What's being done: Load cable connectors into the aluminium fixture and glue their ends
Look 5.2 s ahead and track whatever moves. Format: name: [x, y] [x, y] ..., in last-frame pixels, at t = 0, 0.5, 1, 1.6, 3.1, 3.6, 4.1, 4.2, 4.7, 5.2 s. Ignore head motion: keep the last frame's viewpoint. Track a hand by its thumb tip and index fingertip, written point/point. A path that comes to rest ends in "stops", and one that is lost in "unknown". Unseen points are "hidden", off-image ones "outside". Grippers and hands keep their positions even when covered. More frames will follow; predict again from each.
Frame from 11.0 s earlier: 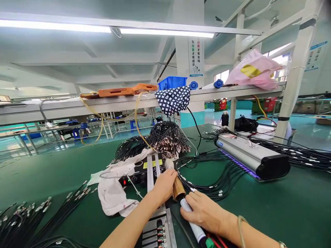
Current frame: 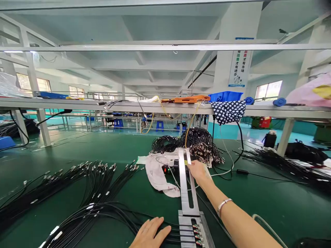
slotted aluminium fixture: [192, 224] [193, 239] [200, 242] outside stops
bundle of black cables: [103, 212] [106, 212] [111, 213] [105, 212] [105, 220] [114, 218] [113, 220] [111, 222] [111, 229] [101, 234]
left hand: outside/[169, 226] outside/[168, 233] [191, 234]/[165, 239] [175, 227]/[163, 240] outside outside outside outside outside outside
right hand: [186, 161]/[188, 161] [197, 207]/[191, 207] [210, 234]/[197, 218] [210, 232]/[199, 220] [212, 231]/[201, 223] [212, 229]/[202, 228] [212, 229]/[203, 229] [212, 229]/[203, 231] [211, 231]/[203, 232] [211, 231]/[203, 234]

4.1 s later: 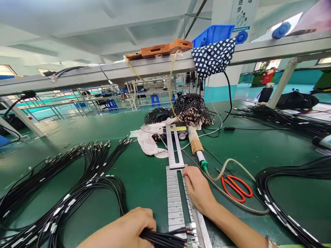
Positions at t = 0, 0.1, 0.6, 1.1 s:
bundle of black cables: [102, 185] [102, 186] [99, 192] [91, 197]
left hand: outside/[146, 242] outside/[154, 238] outside outside

